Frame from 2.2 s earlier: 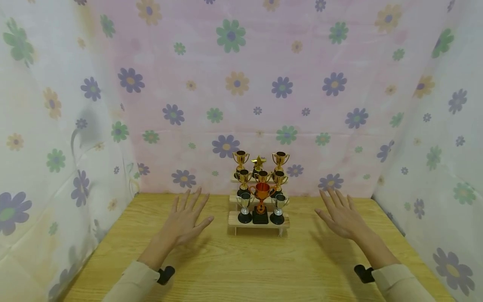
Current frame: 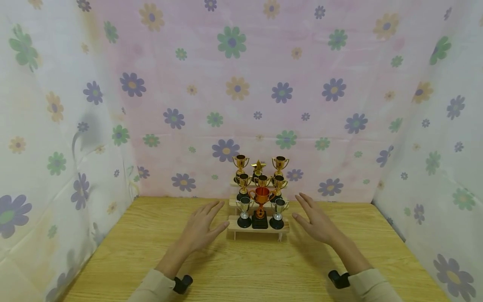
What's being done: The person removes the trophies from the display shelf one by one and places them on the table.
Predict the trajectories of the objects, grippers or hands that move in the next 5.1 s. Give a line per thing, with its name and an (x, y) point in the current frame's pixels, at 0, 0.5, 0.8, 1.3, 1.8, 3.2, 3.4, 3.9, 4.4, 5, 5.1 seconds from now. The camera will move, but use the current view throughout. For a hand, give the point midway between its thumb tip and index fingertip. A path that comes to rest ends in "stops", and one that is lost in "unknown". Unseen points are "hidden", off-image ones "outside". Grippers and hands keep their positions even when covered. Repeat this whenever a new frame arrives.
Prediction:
small silver trophy: (244, 212) (244, 212) (244, 212) (244, 212) (244, 212) (244, 212) (244, 212) (242, 212) (235, 211) (223, 209) (222, 210)
left hand: (221, 211) (224, 212) (226, 212) (228, 212) (234, 214) (242, 217) (242, 218) (239, 218) (233, 217) (221, 215) (220, 215)
right hand: (289, 204) (286, 202) (282, 202) (279, 211) stops

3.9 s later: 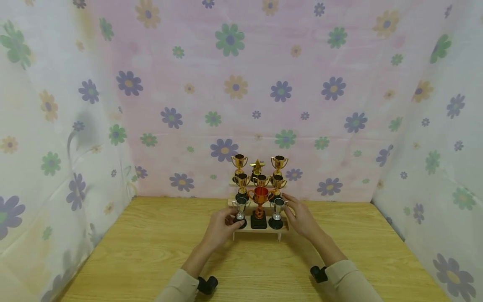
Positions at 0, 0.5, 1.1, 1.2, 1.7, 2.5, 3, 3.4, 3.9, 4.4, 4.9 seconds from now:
small silver trophy: (241, 212) (234, 211) (222, 210) (221, 210) (214, 210) (211, 212) stops
left hand: (238, 218) (232, 217) (220, 215) (218, 215) (212, 215) (208, 217) (206, 218) (206, 218) (201, 218) (203, 220) (215, 220)

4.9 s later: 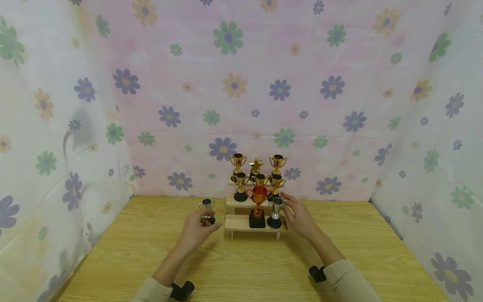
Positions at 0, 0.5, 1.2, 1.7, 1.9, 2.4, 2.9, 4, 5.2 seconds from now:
red-bronze trophy with square base: (258, 207) (258, 207) (258, 207) (258, 207) (258, 207) (258, 206) (258, 206) (254, 207) (234, 206)
left hand: (214, 219) (229, 218) (246, 217) (252, 216) (254, 216) (257, 215) (257, 216) (253, 215) (234, 216)

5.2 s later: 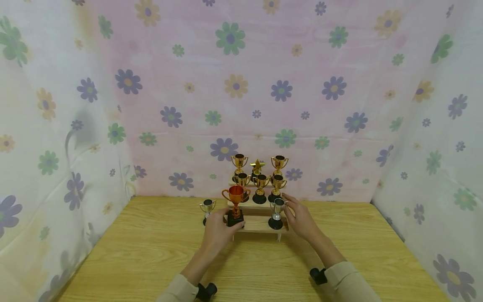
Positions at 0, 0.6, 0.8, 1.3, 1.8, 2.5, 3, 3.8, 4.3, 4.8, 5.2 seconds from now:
red-bronze trophy with square base: (235, 206) (227, 209) (224, 209) (211, 210) (197, 212) (189, 214) stops
left hand: (235, 216) (227, 219) (223, 219) (210, 221) (198, 223) (188, 224) (187, 225) (185, 224) (198, 227) (218, 229) (232, 228)

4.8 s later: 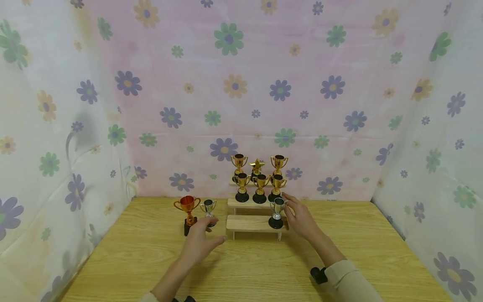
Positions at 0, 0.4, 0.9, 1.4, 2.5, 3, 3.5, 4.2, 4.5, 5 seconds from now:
left hand: (218, 229) (232, 228) (245, 227) (255, 224) (269, 215) (273, 216) (274, 218) (274, 218) (272, 218) (268, 217)

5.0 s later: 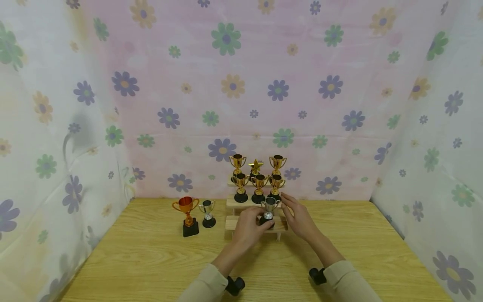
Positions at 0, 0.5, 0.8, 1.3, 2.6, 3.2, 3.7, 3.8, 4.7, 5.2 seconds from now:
small silver trophy: (269, 212) (260, 212) (249, 211) (235, 213) (214, 218) (211, 224) stops
left hand: (267, 218) (259, 217) (248, 216) (234, 219) (214, 225) (210, 230) (210, 229) (210, 229) (210, 230) (203, 227)

